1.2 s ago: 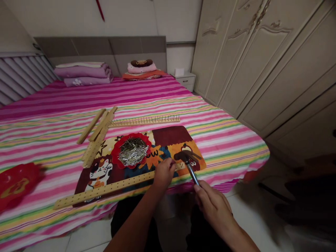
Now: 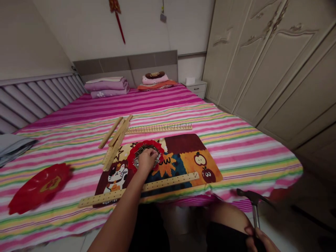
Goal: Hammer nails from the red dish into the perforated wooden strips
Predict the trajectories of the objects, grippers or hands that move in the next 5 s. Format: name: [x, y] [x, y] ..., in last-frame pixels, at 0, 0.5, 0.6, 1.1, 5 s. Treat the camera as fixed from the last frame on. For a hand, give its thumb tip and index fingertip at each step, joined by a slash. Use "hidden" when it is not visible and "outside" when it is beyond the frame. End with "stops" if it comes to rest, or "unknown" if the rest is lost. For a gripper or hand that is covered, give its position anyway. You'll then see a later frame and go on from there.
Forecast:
small metal nail: hidden [165, 154] [178, 165] [189, 175] hidden
left hand: [156, 153]/[157, 155] [168, 157]/[165, 155] [180, 166]/[177, 165] [187, 175]/[189, 175] [161, 180]/[162, 181]

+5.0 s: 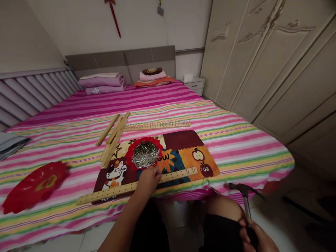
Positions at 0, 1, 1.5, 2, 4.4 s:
left hand: [160, 175]/[161, 177] [185, 174]/[182, 173] [182, 167]/[182, 167] [180, 170]/[182, 171] [168, 163]/[167, 163]

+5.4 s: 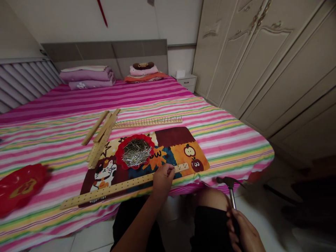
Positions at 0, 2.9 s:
left hand: [172, 170]/[174, 170] [163, 163]/[163, 161]

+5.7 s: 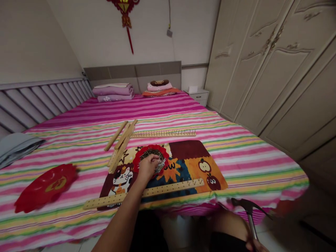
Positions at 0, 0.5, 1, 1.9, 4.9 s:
small metal nail: hidden [159, 163] [177, 176] [183, 183] hidden
left hand: [159, 160]/[160, 158] [158, 165]/[158, 162] [178, 178]/[178, 176] [183, 185]/[184, 186] [165, 172]/[164, 167]

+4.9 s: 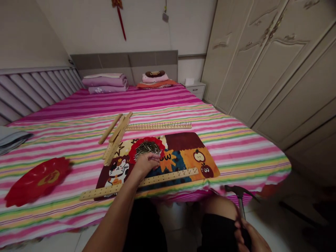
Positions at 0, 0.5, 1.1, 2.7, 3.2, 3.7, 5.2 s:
small metal nail: [159, 156] [170, 163] [171, 170] hidden hidden hidden hidden
small metal nail: hidden hidden hidden hidden [147, 152] [156, 162] [173, 174]
left hand: [160, 163]/[160, 158] [169, 166]/[171, 164] [173, 171]/[172, 172] [153, 157]/[154, 159] [149, 153]/[147, 151] [160, 162]/[157, 163] [172, 175]/[174, 177]

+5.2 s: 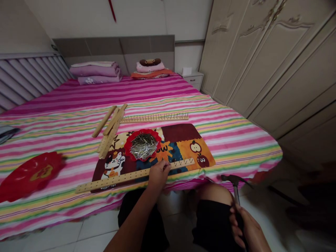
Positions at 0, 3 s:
left hand: [168, 166]/[170, 167] [161, 159]/[160, 156]

